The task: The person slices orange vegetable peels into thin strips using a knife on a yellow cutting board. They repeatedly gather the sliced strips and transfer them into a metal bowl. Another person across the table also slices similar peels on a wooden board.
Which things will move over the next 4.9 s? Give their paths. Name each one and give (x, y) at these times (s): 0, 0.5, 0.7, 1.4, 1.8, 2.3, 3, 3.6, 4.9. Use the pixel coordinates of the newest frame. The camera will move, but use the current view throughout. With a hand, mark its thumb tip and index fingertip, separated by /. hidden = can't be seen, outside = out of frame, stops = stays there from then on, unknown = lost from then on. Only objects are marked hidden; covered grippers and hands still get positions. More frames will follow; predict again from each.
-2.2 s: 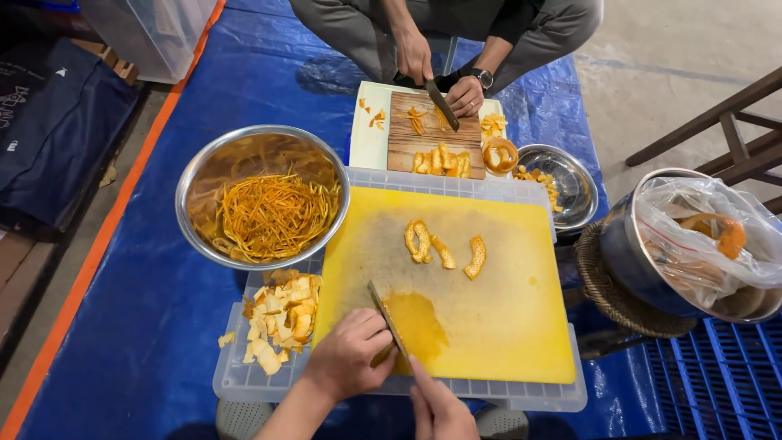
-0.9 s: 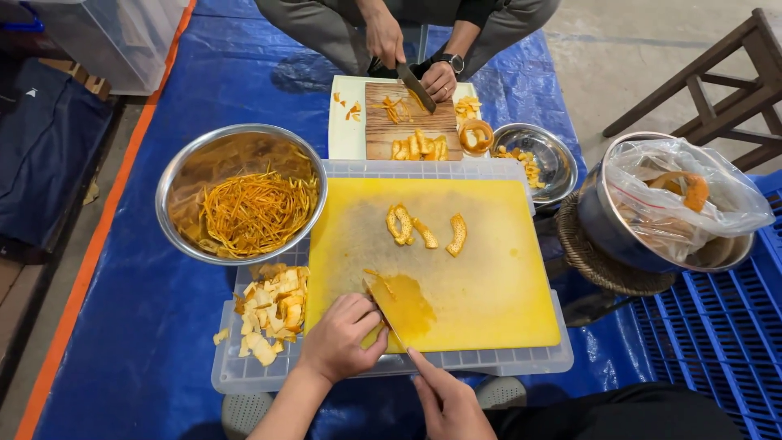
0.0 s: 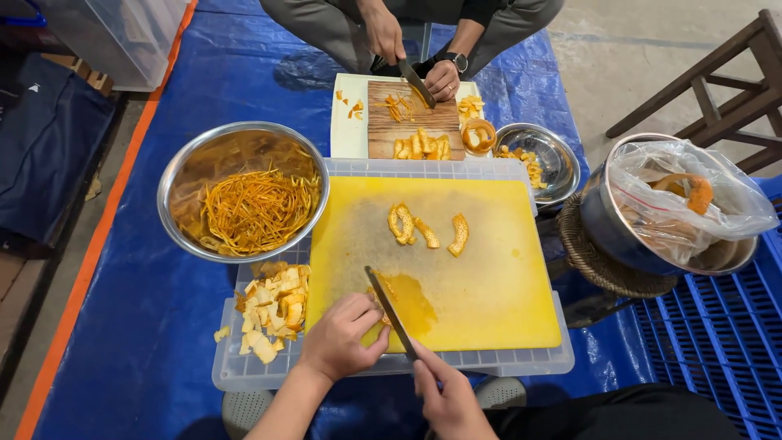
right hand: (418, 367)/(409, 342) (413, 347)/(399, 322) (419, 360)/(410, 335) (426, 386)/(417, 355) (418, 370)/(410, 345) (415, 359)/(407, 335) (420, 379)/(411, 351) (429, 363)/(417, 337) (426, 362)/(409, 342)

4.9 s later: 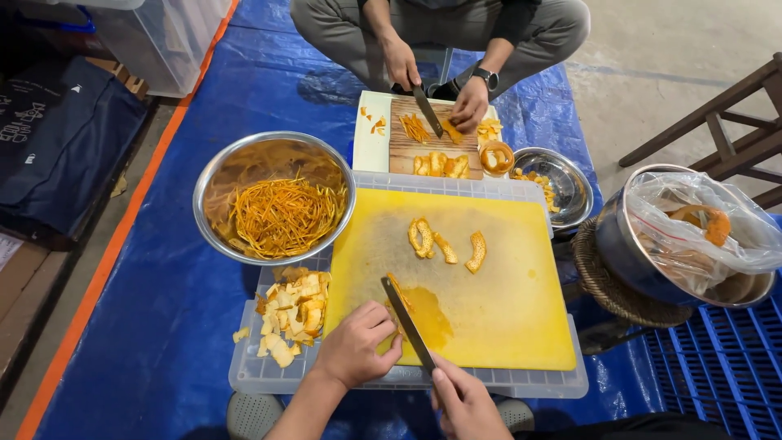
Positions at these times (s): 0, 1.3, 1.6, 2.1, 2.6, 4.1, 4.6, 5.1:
kitchen knife: (412, 334) (403, 325) (422, 329) (406, 339) (395, 329) (391, 330) (405, 333) (408, 349)
left hand: (399, 333)/(392, 337) (394, 335)/(396, 332) (402, 371)/(398, 328) stops
right hand: (436, 372)/(420, 351) (422, 365)/(411, 342) (447, 366)/(430, 345) (431, 385)/(421, 358) (416, 378)/(410, 348) (411, 383)/(408, 352) (426, 376)/(416, 351) (437, 401)/(425, 374)

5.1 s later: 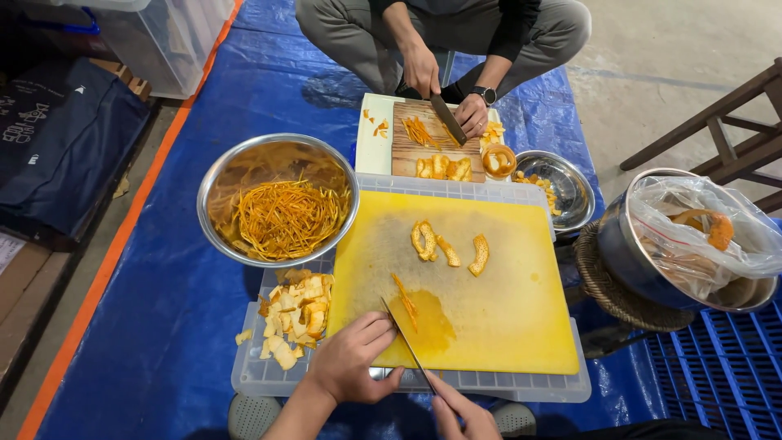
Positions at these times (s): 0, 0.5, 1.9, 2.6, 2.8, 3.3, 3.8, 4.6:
kitchen knife: (409, 348) (390, 324) (358, 322) (390, 346) (401, 329) (414, 325) (395, 334) (405, 342)
curved orange peel piece: (480, 254) (480, 254) (475, 237) (427, 266) (382, 315) (389, 321) (392, 331) hidden
left hand: (404, 366)/(400, 336) (404, 365)/(394, 339) (470, 261)/(458, 259) (398, 277)/(405, 258) (366, 307)/(382, 301) (375, 318)/(378, 302) (400, 342)/(394, 331) (402, 340)/(396, 337)
right hand: (438, 400)/(426, 373) (416, 370)/(409, 344) (400, 391)/(393, 362) (405, 394)/(407, 358) (419, 384)/(422, 352) (436, 381)/(432, 352) (421, 389)/(416, 358) (431, 394)/(424, 365)

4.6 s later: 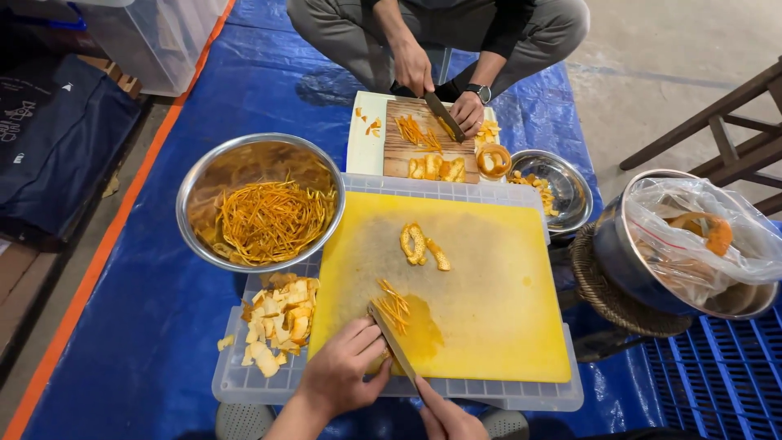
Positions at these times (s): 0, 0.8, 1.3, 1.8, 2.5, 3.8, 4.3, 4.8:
kitchen knife: (397, 353) (398, 351) (397, 333) (398, 344) (406, 341) (409, 334) (402, 341) (412, 355)
left hand: (391, 356)/(385, 352) (391, 348)/(388, 344) (392, 347)/(392, 341) (392, 342)/(394, 340) (389, 340)/(392, 340) (396, 348)/(396, 341) stops
right hand: (423, 408)/(417, 378) (429, 412)/(420, 384) (421, 384)/(411, 359) (427, 401)/(416, 371) (429, 384)/(415, 362) (432, 372)/(417, 351) (435, 401)/(425, 364) (444, 419)/(434, 385)

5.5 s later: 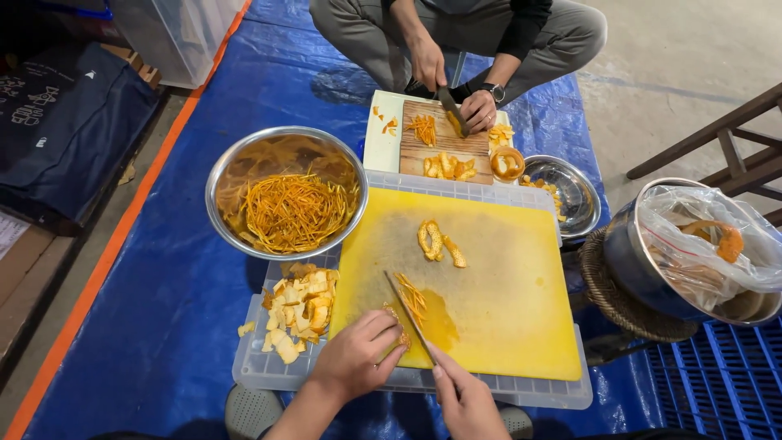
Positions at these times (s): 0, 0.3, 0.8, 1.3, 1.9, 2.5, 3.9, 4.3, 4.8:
kitchen knife: (413, 321) (403, 329) (399, 327) (411, 327) (417, 325) (409, 337) (412, 344) (401, 331) (437, 329)
right hand: (436, 372)/(426, 343) (431, 384)/(421, 351) (425, 385)/(418, 353) (435, 363)/(418, 340) (442, 366)/(429, 342) (439, 396)/(425, 368) (435, 392)/(425, 362) (424, 378)/(416, 352) (459, 368)/(446, 341)

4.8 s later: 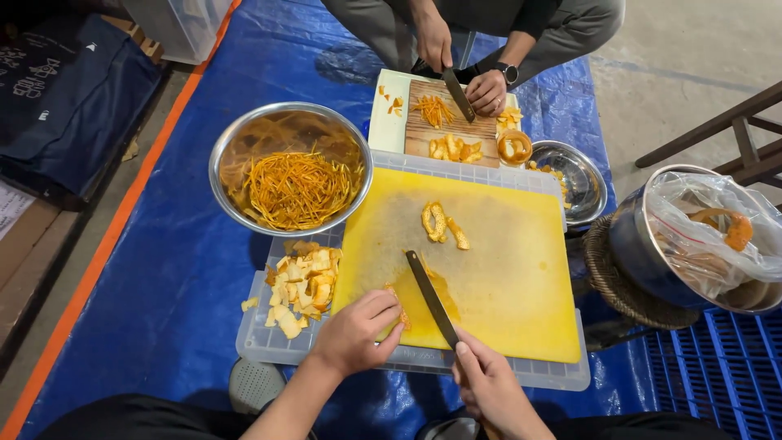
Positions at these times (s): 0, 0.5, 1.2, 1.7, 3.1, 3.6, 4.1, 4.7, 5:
kitchen knife: (437, 309) (410, 320) (412, 320) (414, 318) (415, 313) (409, 318) (412, 330) (424, 328) (419, 322)
right hand: (458, 347)/(446, 321) (433, 367)/(424, 340) (434, 364)/(424, 338) (438, 363)/(428, 338) (438, 349)/(423, 327) (432, 365)/(423, 337) (443, 387)/(433, 360) (447, 370)/(437, 346) (444, 366)/(434, 343)

